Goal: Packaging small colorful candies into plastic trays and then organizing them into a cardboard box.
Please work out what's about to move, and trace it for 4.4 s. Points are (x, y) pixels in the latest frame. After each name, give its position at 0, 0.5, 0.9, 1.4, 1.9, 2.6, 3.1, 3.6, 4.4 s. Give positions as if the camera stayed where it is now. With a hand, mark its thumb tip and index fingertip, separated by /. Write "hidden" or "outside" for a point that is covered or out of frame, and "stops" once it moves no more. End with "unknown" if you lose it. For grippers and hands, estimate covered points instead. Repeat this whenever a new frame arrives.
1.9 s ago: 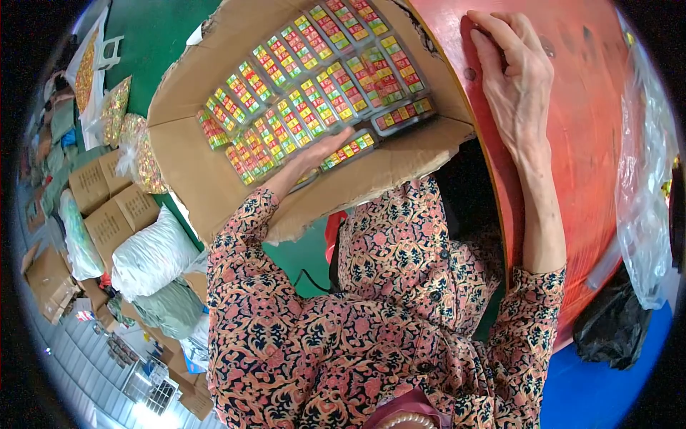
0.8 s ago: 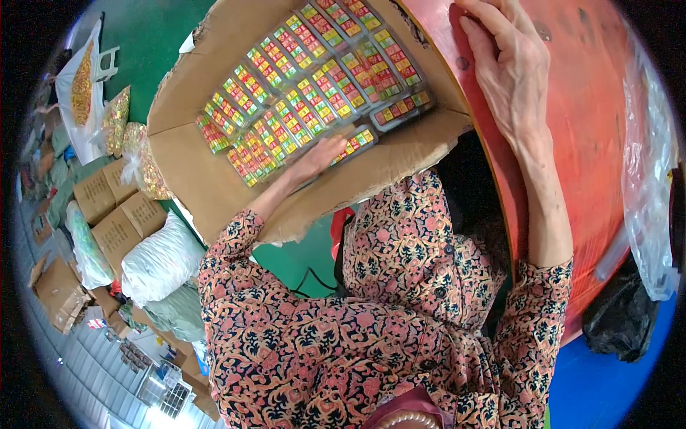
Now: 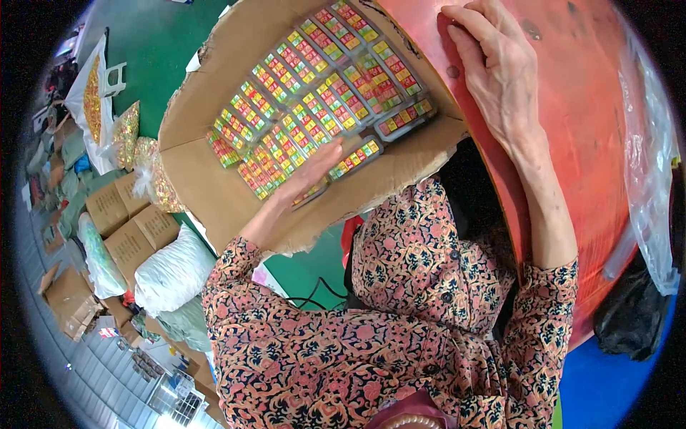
left hand: (339, 149)/(341, 138) (369, 95)/(352, 86) (370, 84)/(356, 77) (363, 55)/(359, 55) (359, 55)/(353, 55) (390, 103)/(373, 65) (388, 113)/(369, 73) (380, 111)/(386, 100) (389, 91)/(392, 85)
right hand: (458, 19)/(455, 9) (469, 24)/(477, 21) (457, 18)/(457, 8) (458, 19)/(455, 8) (470, 32)/(466, 19) stops

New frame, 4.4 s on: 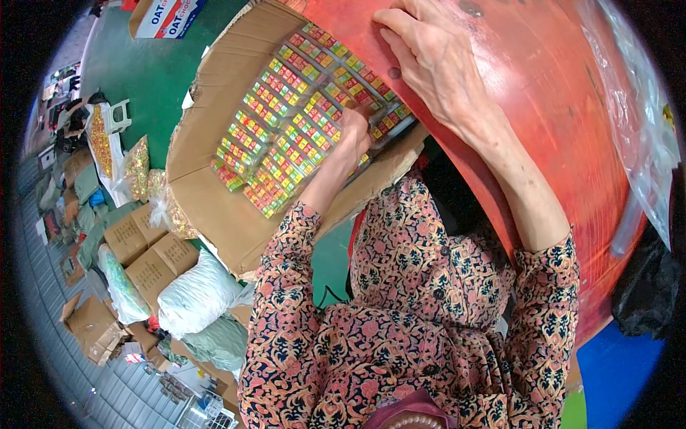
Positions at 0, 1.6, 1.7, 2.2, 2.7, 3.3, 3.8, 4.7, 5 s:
stack of clear plastic trays: (627, 228) (627, 228) (627, 228) (627, 228) (627, 228) (619, 205) (586, 156) (558, 160) (560, 174)
left hand: (369, 101)/(372, 94) (384, 130)/(387, 118) (376, 146)/(378, 137) (294, 85)/(299, 61) (564, 130)/(578, 100) (613, 136)/(622, 107) (591, 160)/(579, 155) (578, 153)/(570, 160) (576, 165)/(566, 162)
right hand: (405, 33)/(397, 24) (406, 37)/(395, 24) (386, 42)/(378, 30) unknown

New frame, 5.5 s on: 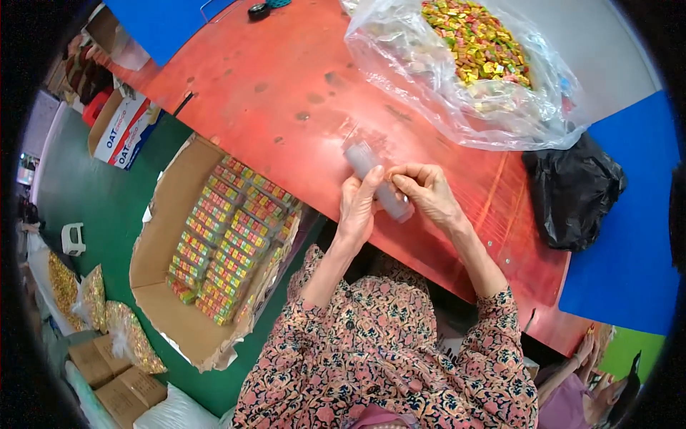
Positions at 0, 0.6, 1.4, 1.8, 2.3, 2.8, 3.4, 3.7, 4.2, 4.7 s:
stack of clear plastic trays: (378, 181) (336, 179) (321, 176) (308, 176) (298, 174) (304, 174) (304, 174) (303, 175) (295, 173) (296, 176)
clear plastic tray: hidden (353, 94) (342, 87) (342, 87) (342, 87) (342, 87) (346, 71) (347, 66) (344, 72) (344, 72)
clear plastic tray: hidden hidden hidden hidden (312, 150) (304, 103) (306, 86) (319, 80) stops
left hand: (375, 167)/(388, 175) (333, 165)/(345, 158) (330, 160)/(322, 150) (320, 161)/(312, 154) (305, 158)/(305, 153) (304, 161)/(304, 159) (305, 163)/(305, 161) (302, 167)/(301, 161) (283, 165)/(297, 161) (295, 164)/(296, 161)
right hand: (394, 178)/(385, 178) (360, 101)/(363, 101) (344, 174)/(343, 176) (340, 170)/(336, 173) (331, 155)/(332, 149) (327, 111)/(331, 102) (312, 96)/(325, 82) (319, 96)/(333, 81) (303, 185)/(308, 183) (307, 128)/(312, 131)

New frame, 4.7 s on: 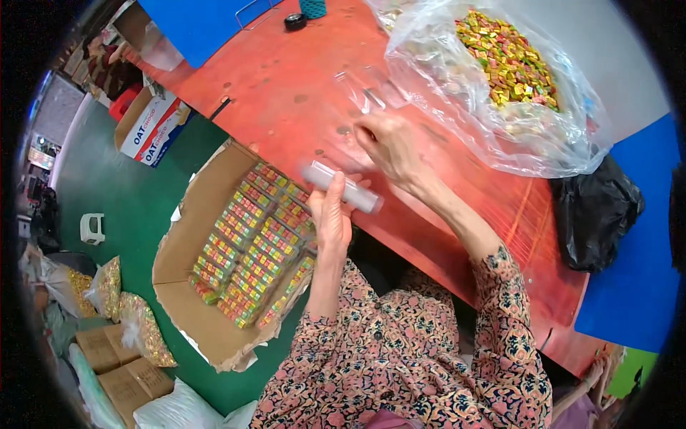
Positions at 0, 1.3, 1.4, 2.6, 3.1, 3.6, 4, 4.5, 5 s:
stack of clear plastic trays: (342, 187) (378, 188) (380, 187) hidden (374, 192) (374, 192) (376, 191) (374, 183) (355, 166)
large clear bag of colorful candies: (496, 83) (517, 87) (521, 88) (521, 79) (522, 71) (518, 76) (517, 83) (510, 82) (510, 82)
clear plastic tray: (345, 127) (333, 103) stops
clear plastic tray: hidden hidden hidden hidden hidden hidden hidden (427, 121) (389, 85)
left hand: (339, 175)/(339, 172) (381, 175)/(372, 170) (383, 175)/(372, 169) unknown
right hand: (353, 141)/(357, 144) (478, 103)/(487, 84) (478, 104)/(485, 89) (482, 94)/(482, 72) (517, 58)/(517, 58) (510, 68)/(506, 59) (477, 110)/(470, 95) (453, 138)/(453, 114) (378, 175)/(376, 181)

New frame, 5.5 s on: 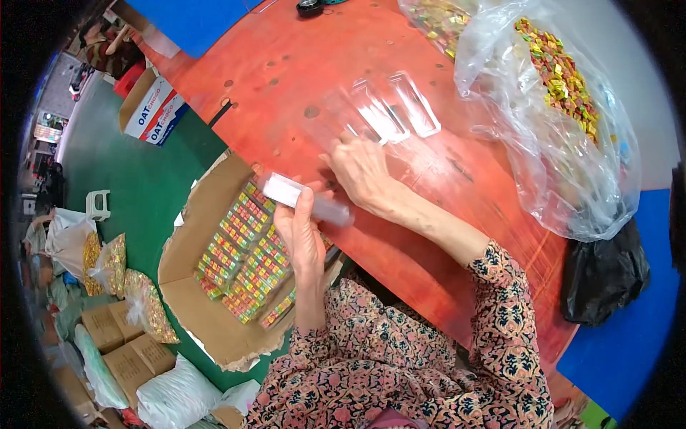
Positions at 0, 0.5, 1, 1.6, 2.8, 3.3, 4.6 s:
stack of clear plastic trays: (307, 199) (311, 160) (319, 150) (324, 134) (303, 164) (290, 181) (389, 208)
large clear bag of colorful candies: (550, 110) (550, 110) (550, 110) (550, 110) (550, 110) (550, 110) (568, 125)
clear plastic tray: (352, 118) (352, 118) (355, 117) (363, 102) stops
clear plastic tray: (327, 135) (341, 114) stops
clear plastic tray: (414, 104) (408, 98) (418, 86) (410, 77) stops
left hand: (306, 189)/(300, 177) (320, 145)/(307, 139) (328, 132)/(318, 132) (330, 116)/(321, 119) (302, 151)/(302, 148) (288, 164)/(286, 158) (389, 195)/(394, 185)
right hand: (332, 158)/(344, 153) (399, 104)/(400, 96) (368, 138)/(363, 125) (403, 91)/(403, 81) (322, 163)/(326, 164) (323, 157)/(332, 158) (512, 149)/(514, 131)

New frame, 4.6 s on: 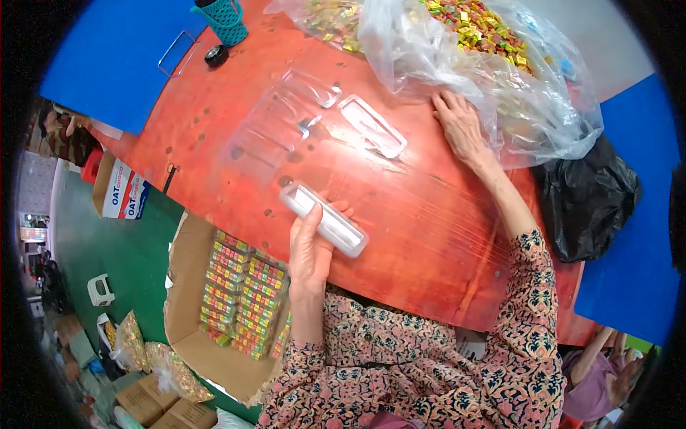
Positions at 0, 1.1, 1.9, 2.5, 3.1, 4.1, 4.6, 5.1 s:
stack of clear plastic trays: (324, 219) (352, 222) (333, 218) (332, 218) (341, 190) (318, 225) (314, 229) (307, 235)
large clear bag of colorful candies: (482, 64) (475, 83) stops
clear plastic tray: hidden hidden (353, 180) (347, 148) (351, 156) stops
left hand: (315, 208)/(325, 195) (344, 212)/(357, 203) (329, 208)/(330, 195) (324, 207)/(329, 199) (339, 175)/(338, 170) (310, 214)/(316, 203) (307, 219)/(309, 205) (295, 223)/(300, 211)
right hand: (439, 114)/(435, 95) (364, 233)/(363, 231) (359, 201)/(362, 199) (377, 155)/(379, 154) (366, 180)/(366, 174) (343, 200)/(347, 194) (323, 230)/(328, 235) (327, 202)/(335, 199)

